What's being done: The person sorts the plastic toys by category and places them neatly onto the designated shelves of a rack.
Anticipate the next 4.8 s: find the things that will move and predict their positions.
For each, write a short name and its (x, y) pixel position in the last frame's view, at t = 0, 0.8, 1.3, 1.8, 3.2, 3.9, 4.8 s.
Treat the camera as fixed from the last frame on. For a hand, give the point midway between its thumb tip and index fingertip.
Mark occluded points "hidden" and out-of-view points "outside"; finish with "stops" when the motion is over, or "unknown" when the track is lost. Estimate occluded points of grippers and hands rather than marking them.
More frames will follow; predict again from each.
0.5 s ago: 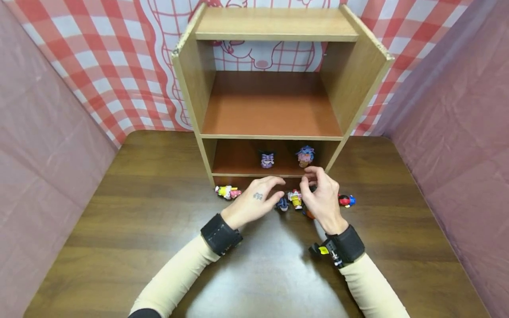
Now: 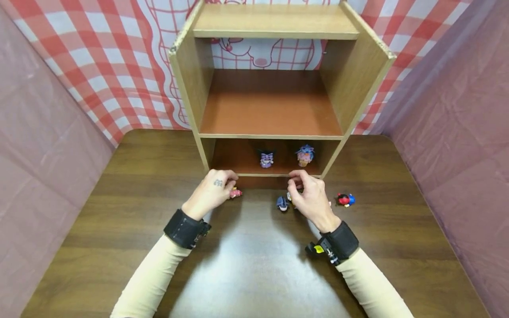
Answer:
pink bear figurine: (234, 193) (236, 194) (241, 199) (242, 199) (247, 200) (244, 197) (239, 195)
left hand: (242, 181) (239, 194) (243, 194) (247, 194) (252, 195) (247, 192) (242, 193)
right hand: (295, 178) (281, 182) (271, 189) (265, 194) (261, 199) (255, 192) (247, 193)

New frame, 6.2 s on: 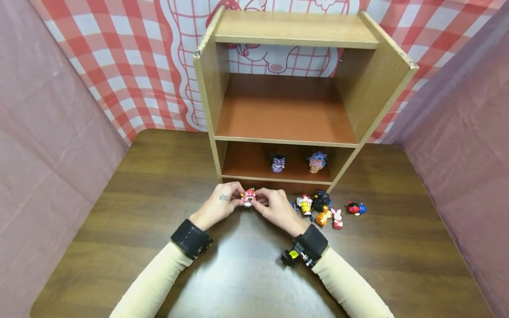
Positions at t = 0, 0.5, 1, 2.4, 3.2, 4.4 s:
pink bear figurine: (248, 197) (247, 195) (246, 195) (247, 194) (248, 187) (247, 173)
left hand: (250, 199) (249, 197) (249, 196) (249, 193) (250, 187) (248, 171)
right hand: (256, 199) (255, 198) (254, 199) (254, 197) (254, 190) (253, 175)

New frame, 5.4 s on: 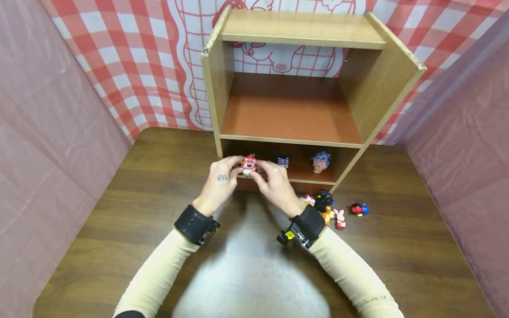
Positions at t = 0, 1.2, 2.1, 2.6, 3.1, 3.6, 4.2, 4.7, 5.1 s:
left hand: (249, 163) (249, 154) (248, 154) (248, 154) (247, 157) (247, 158) (244, 168) (276, 196) (293, 207)
right hand: (255, 168) (254, 161) (253, 160) (253, 159) (254, 159) (257, 161) (288, 181) (304, 197) (307, 206)

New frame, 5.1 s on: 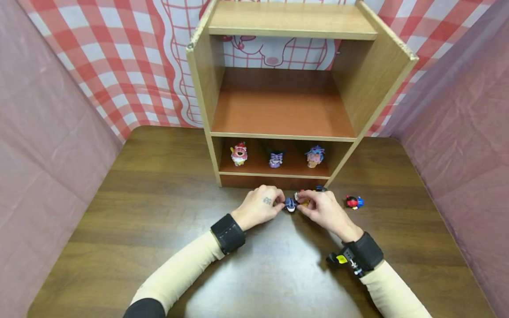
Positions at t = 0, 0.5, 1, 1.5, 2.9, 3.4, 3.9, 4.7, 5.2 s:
blue and white donkey figurine: (290, 205) (290, 206) (285, 204) (273, 201) (274, 197) (274, 193) (276, 188) (277, 182) (278, 179)
left hand: (288, 204) (289, 206) (284, 206) (272, 202) (271, 199) (273, 196) (276, 190) (276, 182) (279, 179)
right hand: (302, 202) (298, 207) (293, 204) (281, 200) (283, 195) (283, 193) (285, 188) (285, 183) (286, 180)

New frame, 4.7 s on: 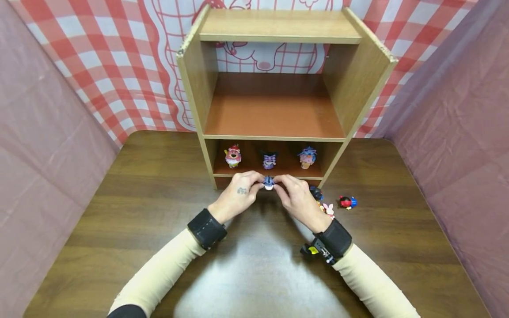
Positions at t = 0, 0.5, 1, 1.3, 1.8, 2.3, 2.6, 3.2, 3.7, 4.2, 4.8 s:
blue and white donkey figurine: (269, 183) (270, 179) (270, 174) (270, 171) (274, 166) (273, 160) (275, 157) (277, 147) (276, 139) (278, 128) (276, 122)
left hand: (269, 183) (271, 180) (270, 175) (270, 171) (273, 168) (274, 160) (275, 157) (277, 149) (276, 140) (278, 129) (276, 122)
right hand: (278, 183) (278, 180) (279, 174) (279, 171) (283, 167) (283, 160) (285, 157) (287, 147) (287, 139) (288, 128) (286, 121)

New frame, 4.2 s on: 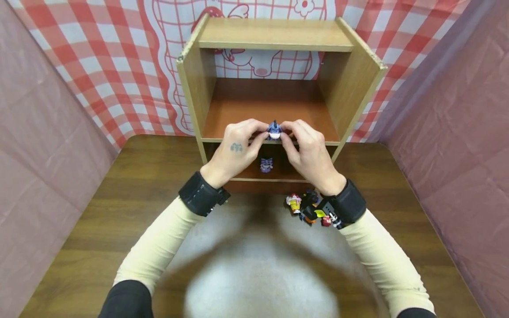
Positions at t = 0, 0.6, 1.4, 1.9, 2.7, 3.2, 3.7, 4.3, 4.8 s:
blue and white donkey figurine: (274, 131) (273, 125) (272, 122) stops
left hand: (274, 132) (272, 125) (272, 123) (271, 121) (270, 120) (265, 131) (271, 155) (294, 184) (293, 198)
right hand: (284, 131) (283, 124) (282, 121) (281, 121) (289, 123) (316, 152) (310, 174) (307, 193) (303, 200)

